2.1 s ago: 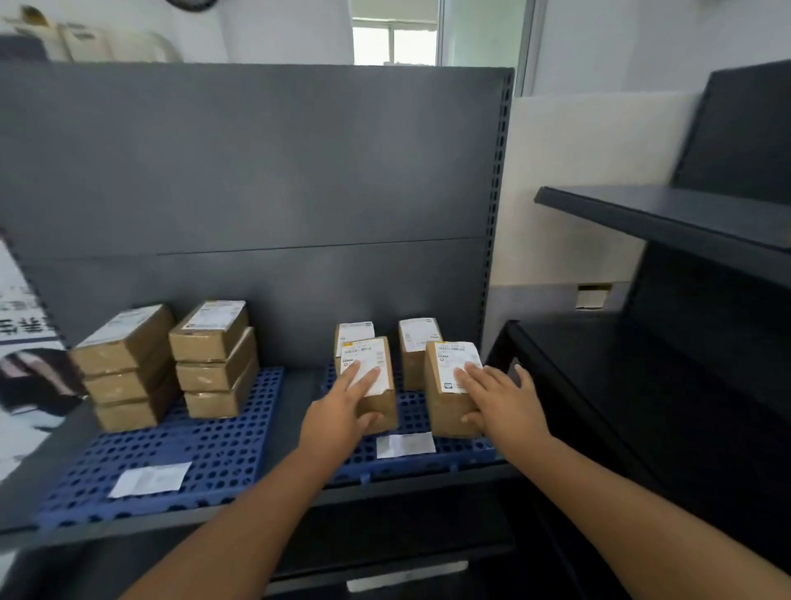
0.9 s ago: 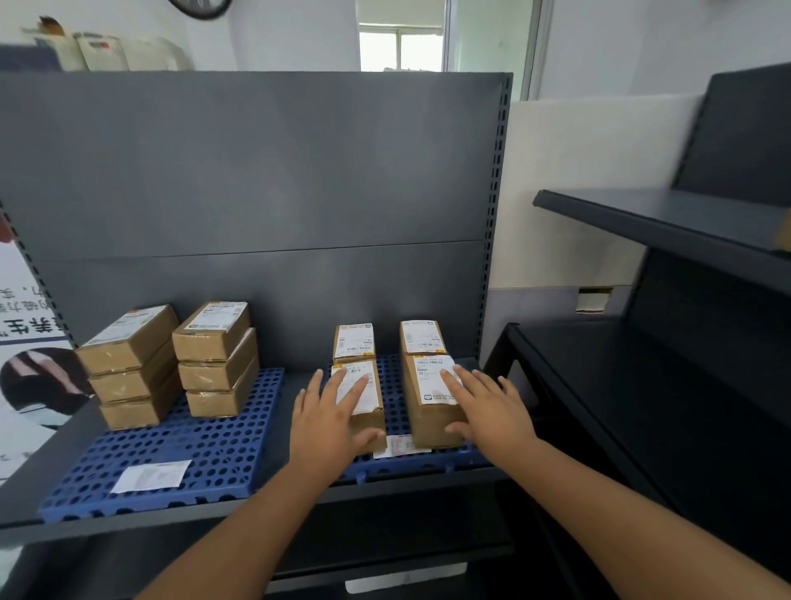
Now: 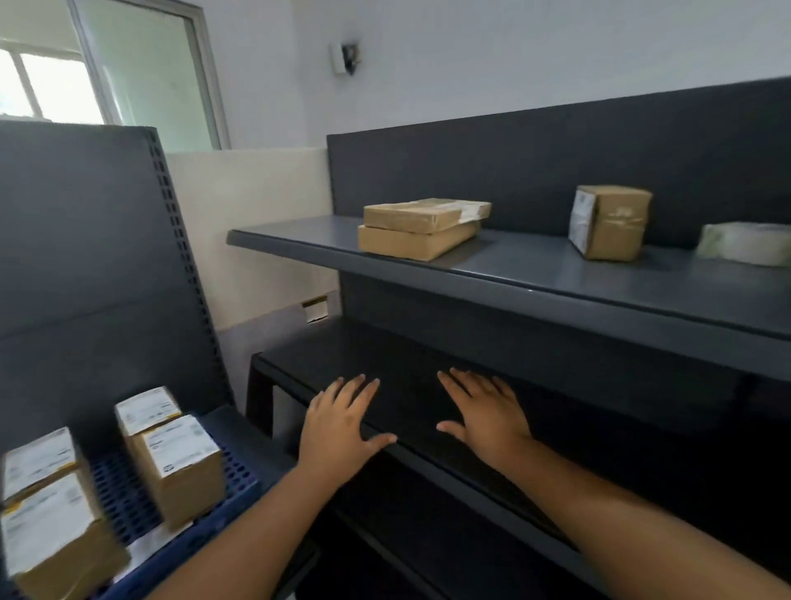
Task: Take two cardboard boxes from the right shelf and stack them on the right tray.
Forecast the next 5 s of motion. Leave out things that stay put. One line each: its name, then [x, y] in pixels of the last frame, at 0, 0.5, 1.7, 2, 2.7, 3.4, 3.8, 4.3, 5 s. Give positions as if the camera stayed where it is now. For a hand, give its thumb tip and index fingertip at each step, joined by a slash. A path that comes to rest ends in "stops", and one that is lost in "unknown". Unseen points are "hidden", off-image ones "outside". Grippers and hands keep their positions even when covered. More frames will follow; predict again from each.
small cardboard box with white label: hidden outside outside outside [415, 366] [88, 381] [24, 403] [32, 421] [31, 421]
small cardboard box with white label: hidden outside outside outside [492, 376] [182, 359] [124, 367] [125, 379] [111, 383]
left hand: [398, 436]/[376, 381] [625, 478]/[599, 402] outside outside [422, 401]/[412, 344] [116, 410]/[80, 358] [52, 429]/[17, 382] [64, 444]/[18, 398] [63, 439]/[11, 396]
right hand: [438, 418]/[443, 365] [694, 478]/[716, 419] outside outside [498, 404]/[496, 343] [208, 389]/[199, 332] [152, 391]/[143, 341] [153, 402]/[138, 353] [160, 403]/[138, 350]

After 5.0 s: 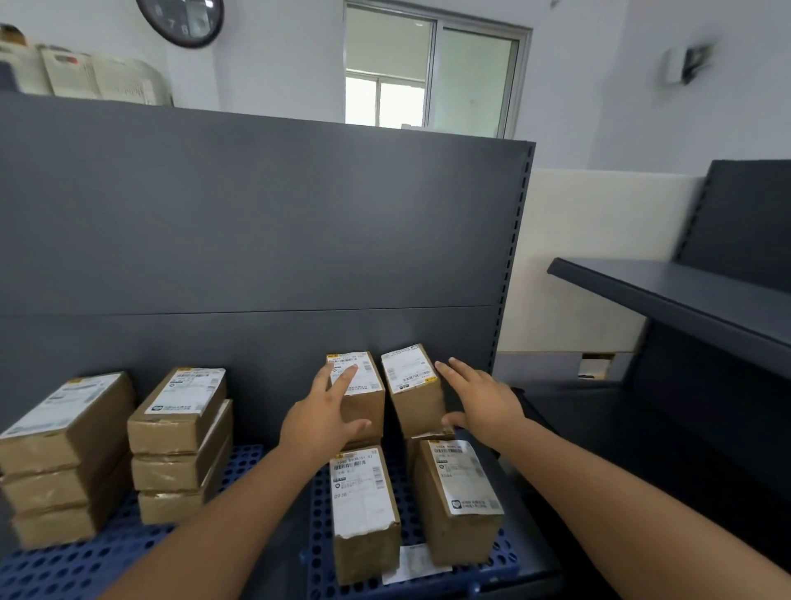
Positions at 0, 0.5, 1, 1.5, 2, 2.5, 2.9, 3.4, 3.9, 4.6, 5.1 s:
small cardboard box with white label: hidden hidden hidden hidden hidden hidden hidden hidden hidden [617, 484] [412, 424]
small cardboard box with yellowish label: hidden hidden hidden hidden hidden hidden hidden hidden hidden [751, 539] [484, 432]
left hand: [370, 418]/[349, 363] [376, 420]/[358, 365] [519, 457]/[506, 385] outside unknown
right hand: [440, 418]/[438, 358] [449, 425]/[449, 361] [604, 490]/[614, 416] outside unknown

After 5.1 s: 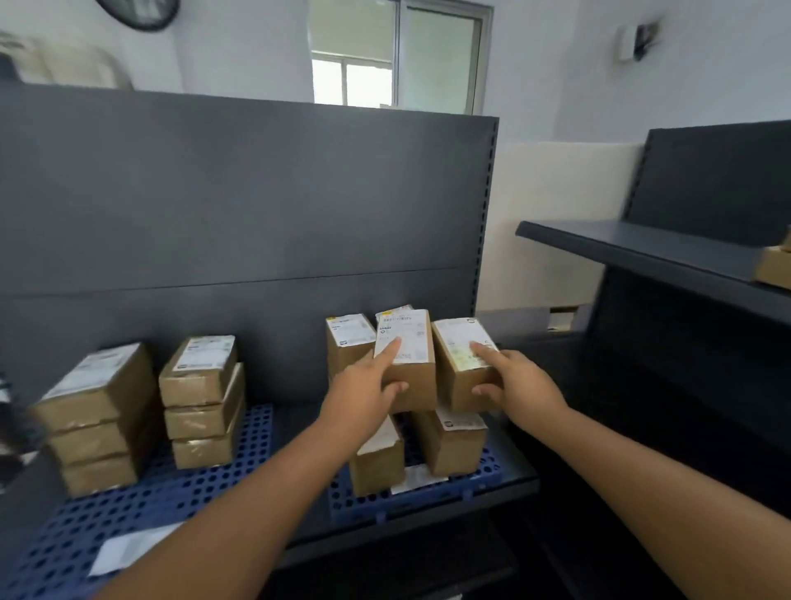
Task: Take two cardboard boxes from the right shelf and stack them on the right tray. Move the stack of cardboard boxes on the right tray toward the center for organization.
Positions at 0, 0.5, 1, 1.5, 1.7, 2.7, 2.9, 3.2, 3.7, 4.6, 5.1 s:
small cardboard box with white label: [452, 442] [452, 442] [452, 442] [452, 442] [452, 442] [455, 453] [447, 453] [444, 454] [445, 453] [437, 452] [437, 452]
small cardboard box with white label: [407, 358] [374, 387] [378, 397] [380, 398] [381, 397] [373, 399] [375, 397] [374, 396] [371, 397] stops
small cardboard box with yellowish label: [466, 362] [453, 374] [445, 386] [439, 388] [437, 388] [430, 387] [430, 389] [431, 388] [429, 387] [421, 397] [425, 397]
left hand: [403, 378]/[395, 330] [377, 408]/[361, 360] [377, 423]/[358, 372] [378, 425]/[356, 372] [384, 427]/[357, 373] [343, 407]/[366, 415] [345, 407]/[367, 412] [343, 410]/[365, 414] [341, 411]/[361, 416] [341, 365]/[372, 368] unknown
right hand: [478, 383]/[475, 339] [463, 391]/[461, 346] [456, 403]/[455, 353] [453, 406]/[454, 356] [455, 406]/[455, 355] [463, 385]/[442, 401] [457, 388]/[434, 402] [459, 391]/[436, 403] [460, 390]/[437, 406] [441, 358]/[428, 370] unknown

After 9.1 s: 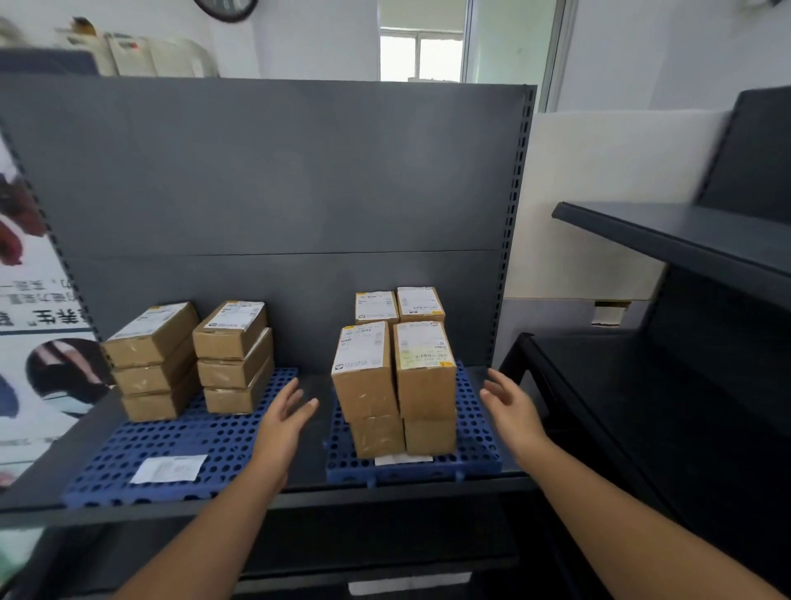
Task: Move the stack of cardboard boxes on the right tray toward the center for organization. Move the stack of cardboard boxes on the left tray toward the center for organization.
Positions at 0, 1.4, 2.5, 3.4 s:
stack of three cardboard boxes: [154, 361] [154, 361] [164, 366] [186, 363]
stack of three cardboard boxes: [234, 356] [234, 356] [232, 357] [217, 355]
left hand: [316, 399]/[300, 378] [77, 473]/[62, 421] [134, 408]/[130, 364] [162, 400]/[163, 349]
right hand: [482, 391]/[489, 369] [230, 458]/[250, 409] [268, 390]/[272, 355] [244, 388]/[248, 342]

